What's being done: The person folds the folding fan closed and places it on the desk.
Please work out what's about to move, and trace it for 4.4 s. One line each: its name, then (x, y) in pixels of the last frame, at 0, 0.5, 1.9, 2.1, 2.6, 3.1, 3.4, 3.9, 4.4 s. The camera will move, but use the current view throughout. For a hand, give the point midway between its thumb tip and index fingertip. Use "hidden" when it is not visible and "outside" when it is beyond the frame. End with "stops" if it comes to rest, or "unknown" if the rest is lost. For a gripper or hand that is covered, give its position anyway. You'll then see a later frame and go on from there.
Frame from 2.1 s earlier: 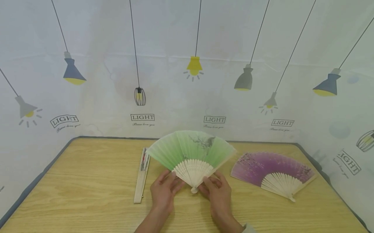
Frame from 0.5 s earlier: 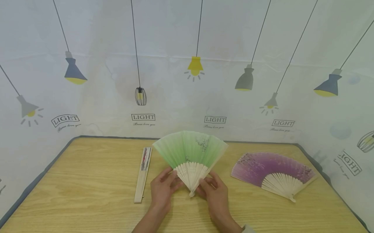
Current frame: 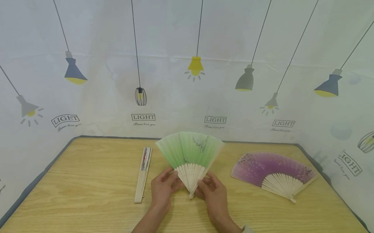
green folding fan: (190, 162) (190, 164) (189, 166) (189, 166) (188, 168) stops
left hand: (178, 166) (178, 166) (180, 167) (180, 167) (181, 167) (182, 168) (183, 167) stops
right hand: (201, 173) (199, 172) (193, 175) (192, 175) (191, 176) stops

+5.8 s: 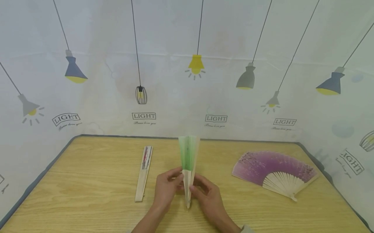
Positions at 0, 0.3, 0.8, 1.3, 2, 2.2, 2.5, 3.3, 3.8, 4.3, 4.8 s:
green folding fan: (189, 169) (188, 170) (189, 171) (187, 173) (185, 171) (182, 169) (175, 168) (167, 172) (165, 172) stops
left hand: (184, 168) (184, 168) (187, 167) (187, 168) (182, 169) (178, 169) (172, 169) (167, 172) (165, 171) (164, 169) (164, 168)
right hand: (190, 177) (189, 178) (190, 175) (188, 176) (188, 174) (185, 172) (179, 171) (173, 172) stops

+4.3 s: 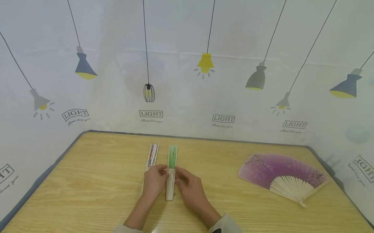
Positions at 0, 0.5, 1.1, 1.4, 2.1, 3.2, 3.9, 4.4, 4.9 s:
purple folding fan: (285, 177) (285, 177) (285, 177) (285, 177) (285, 177) (284, 172) (270, 160) (245, 155) (222, 152)
left hand: (170, 167) (170, 166) (191, 165) (213, 169) (233, 180) (229, 179) (220, 170) (202, 162) (193, 158)
right hand: (176, 170) (177, 171) (215, 159) (249, 162) (312, 182) (292, 186) (278, 179) (255, 175) (238, 166)

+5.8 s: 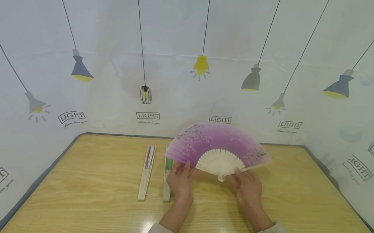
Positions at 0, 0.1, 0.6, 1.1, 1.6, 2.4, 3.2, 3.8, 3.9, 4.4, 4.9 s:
purple folding fan: (219, 151) (218, 151) (215, 155) (214, 156) (212, 157) (211, 159) (210, 161) (209, 162) (209, 162) (208, 164) (208, 166)
right hand: (235, 166) (234, 166) (230, 167) (228, 167) (227, 166) (225, 166) (222, 167) (219, 167) (218, 168) (217, 167) (215, 169)

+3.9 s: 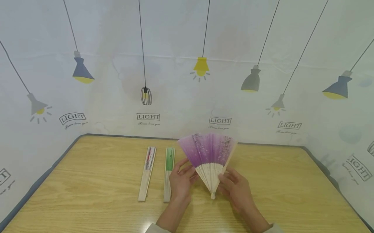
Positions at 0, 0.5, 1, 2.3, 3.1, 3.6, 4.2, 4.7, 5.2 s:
purple folding fan: (209, 163) (208, 165) (208, 167) (207, 170) stops
left hand: (192, 160) (193, 161) (194, 161) (197, 163) (200, 164) (200, 165) stops
right hand: (218, 168) (218, 168) (215, 170) (212, 172) stops

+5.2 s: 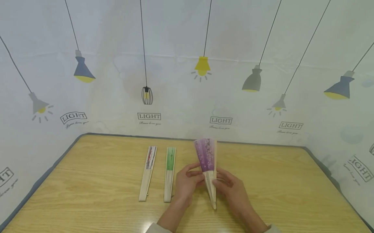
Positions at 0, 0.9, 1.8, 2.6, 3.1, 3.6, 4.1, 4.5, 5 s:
purple folding fan: (209, 171) (208, 172) (208, 173) (207, 173) (206, 174) (207, 173) (206, 173) (198, 172) (196, 175)
left hand: (202, 166) (204, 166) (205, 166) (205, 166) (205, 167) (205, 166) (204, 167) (197, 166) (195, 171)
right hand: (213, 171) (211, 172) (210, 173) (209, 173) (209, 172) (209, 173) (210, 171) (202, 172) (199, 174)

